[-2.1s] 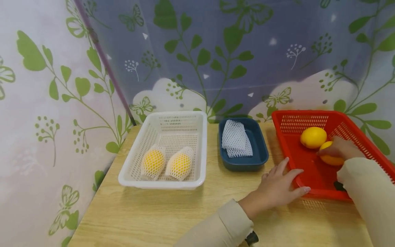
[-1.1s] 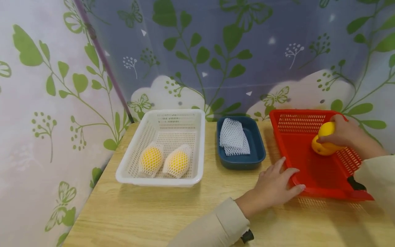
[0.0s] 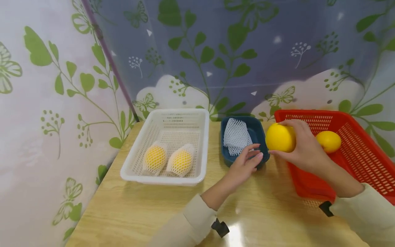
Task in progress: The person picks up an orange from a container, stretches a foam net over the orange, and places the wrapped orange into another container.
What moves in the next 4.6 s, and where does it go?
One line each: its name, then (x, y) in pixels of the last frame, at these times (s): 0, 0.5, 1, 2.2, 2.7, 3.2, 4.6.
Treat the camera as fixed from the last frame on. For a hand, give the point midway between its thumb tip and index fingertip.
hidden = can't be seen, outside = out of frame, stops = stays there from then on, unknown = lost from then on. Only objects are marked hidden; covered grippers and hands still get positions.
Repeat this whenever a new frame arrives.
orange: (280, 139) (256, 158) (247, 165) (242, 182) (243, 185) (243, 184) (241, 188)
left hand: (259, 148) (244, 148) (243, 158) (240, 174) (240, 178) (241, 177) (242, 180)
right hand: (273, 138) (250, 159) (243, 167) (240, 177) (240, 181) (242, 178) (240, 130)

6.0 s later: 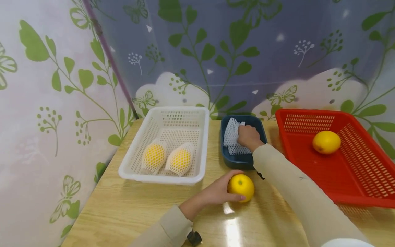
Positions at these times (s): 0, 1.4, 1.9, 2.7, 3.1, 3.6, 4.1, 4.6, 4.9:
white foam net: (233, 132) (244, 142) (250, 157) (238, 161) (238, 176) (233, 173) (231, 168) (241, 166) (239, 174)
right hand: (238, 136) (248, 145) (253, 160) (249, 151) (243, 154) (247, 155) (244, 156) (246, 162) (245, 167)

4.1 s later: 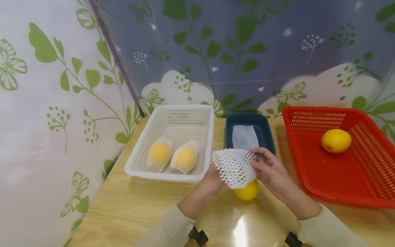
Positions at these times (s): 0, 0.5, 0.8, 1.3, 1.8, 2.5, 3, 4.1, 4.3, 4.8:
orange: (246, 187) (246, 187) (246, 187) (246, 187) (245, 187) (245, 179) (245, 170) (248, 168) stops
white foam net: (236, 167) (246, 165) (243, 173) (244, 180) (245, 183) (244, 174) (245, 164) (248, 165) stops
left hand: (231, 161) (234, 165) (236, 170) (233, 176) (232, 181) (233, 169) (232, 158) (229, 156) (230, 156) (231, 161)
right hand: (249, 155) (251, 161) (250, 166) (251, 171) (251, 177) (251, 166) (250, 159) (256, 159) (256, 160) (258, 157)

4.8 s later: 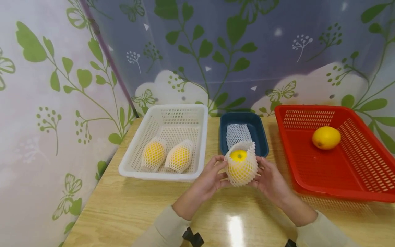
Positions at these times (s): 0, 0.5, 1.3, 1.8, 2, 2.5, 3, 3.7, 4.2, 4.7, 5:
left hand: (225, 159) (224, 156) (227, 159) (227, 156) (227, 157) (229, 160) (231, 154) (234, 160) (231, 160) stops
right hand: (252, 155) (250, 158) (250, 157) (248, 161) (248, 161) (251, 156) (249, 159) (244, 160) (246, 157) (242, 163) (246, 163)

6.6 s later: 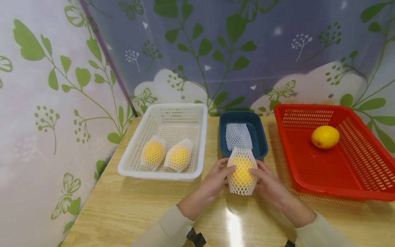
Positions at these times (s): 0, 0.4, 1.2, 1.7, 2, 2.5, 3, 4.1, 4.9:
orange: (242, 172) (240, 172) (233, 166) (205, 152) (179, 131) (162, 113) (162, 110) (168, 129) (167, 130)
white foam net: (242, 172) (240, 172) (233, 165) (205, 152) (179, 130) (162, 112) (162, 110) (169, 129) (168, 130)
left hand: (232, 160) (231, 159) (229, 156) (204, 142) (180, 124) (165, 106) (166, 106) (170, 124) (168, 113)
right hand: (246, 162) (244, 162) (243, 156) (224, 147) (208, 149) (194, 152) (194, 155) unknown

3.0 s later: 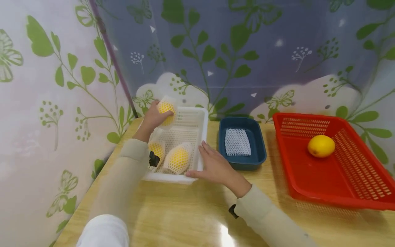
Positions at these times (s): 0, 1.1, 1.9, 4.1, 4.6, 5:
orange: (165, 112) (169, 131) stops
white foam net: (165, 111) (170, 130) stops
left hand: (168, 108) (171, 126) (169, 115) (295, 170) (296, 177) (294, 179)

